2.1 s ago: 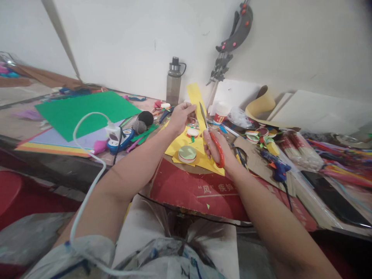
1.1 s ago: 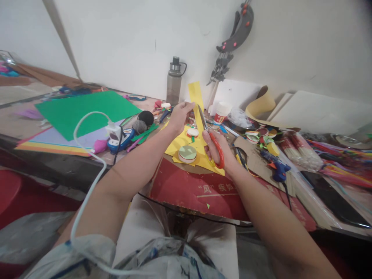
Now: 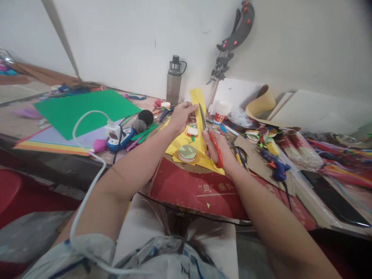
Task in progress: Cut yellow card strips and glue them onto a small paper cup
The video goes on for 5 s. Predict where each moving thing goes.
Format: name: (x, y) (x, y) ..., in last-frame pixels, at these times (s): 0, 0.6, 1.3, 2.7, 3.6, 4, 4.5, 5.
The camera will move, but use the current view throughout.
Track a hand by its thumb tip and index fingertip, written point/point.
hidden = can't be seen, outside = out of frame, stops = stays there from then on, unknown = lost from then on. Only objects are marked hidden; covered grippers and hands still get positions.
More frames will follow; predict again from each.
yellow card strip: (199, 107) (198, 108) (200, 112) (202, 116) (202, 118) (203, 119) (202, 118) (192, 113)
left hand: (200, 104)/(193, 109) (198, 99)/(192, 106) (199, 105)/(195, 109) (202, 105)/(194, 111) (204, 108)/(194, 112) (206, 108)/(196, 113) (204, 108)/(195, 112) (188, 93)/(181, 102)

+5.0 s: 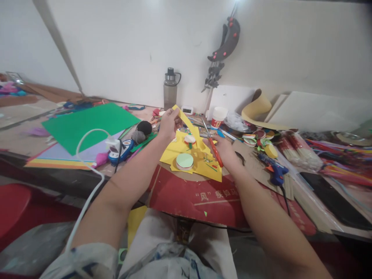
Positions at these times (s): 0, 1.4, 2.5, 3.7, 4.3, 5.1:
red-handled scissors: hidden (218, 134) (206, 143) stops
yellow card strip: (188, 122) (198, 124) (186, 118) (185, 116) (183, 114) (186, 116)
left hand: (182, 105)/(176, 113) (206, 127)/(197, 129) (186, 111)/(177, 114) (188, 110)/(178, 113) (187, 111)/(178, 114) (188, 113)/(181, 115)

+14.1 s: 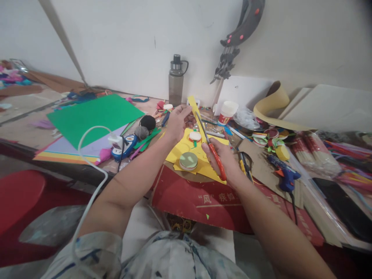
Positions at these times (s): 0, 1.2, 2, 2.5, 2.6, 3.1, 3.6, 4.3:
yellow card strip: (195, 111) (198, 113) (198, 115) (198, 115) (198, 115) (200, 116) stops
left hand: (197, 103)/(190, 112) (200, 107)/(194, 115) (200, 107)/(193, 114) (199, 106)/(193, 114) (199, 107)/(192, 114) (202, 109)/(195, 116) (204, 110)/(195, 117) (204, 112)/(196, 118)

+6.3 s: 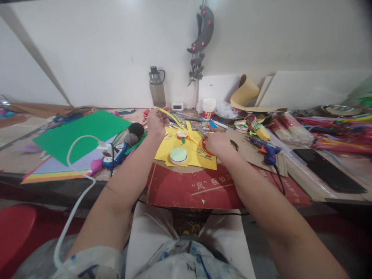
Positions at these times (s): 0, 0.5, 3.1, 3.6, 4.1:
red-handled scissors: (204, 143) hidden hidden hidden (191, 150)
yellow card strip: (171, 116) (163, 110) hidden hidden hidden
left hand: (159, 105)/(161, 108) (163, 104)/(162, 114) (186, 117)/(193, 105) (211, 160)/(211, 157) (178, 108)/(178, 106)
right hand: (206, 140)/(207, 139) (193, 140)/(193, 139) unknown

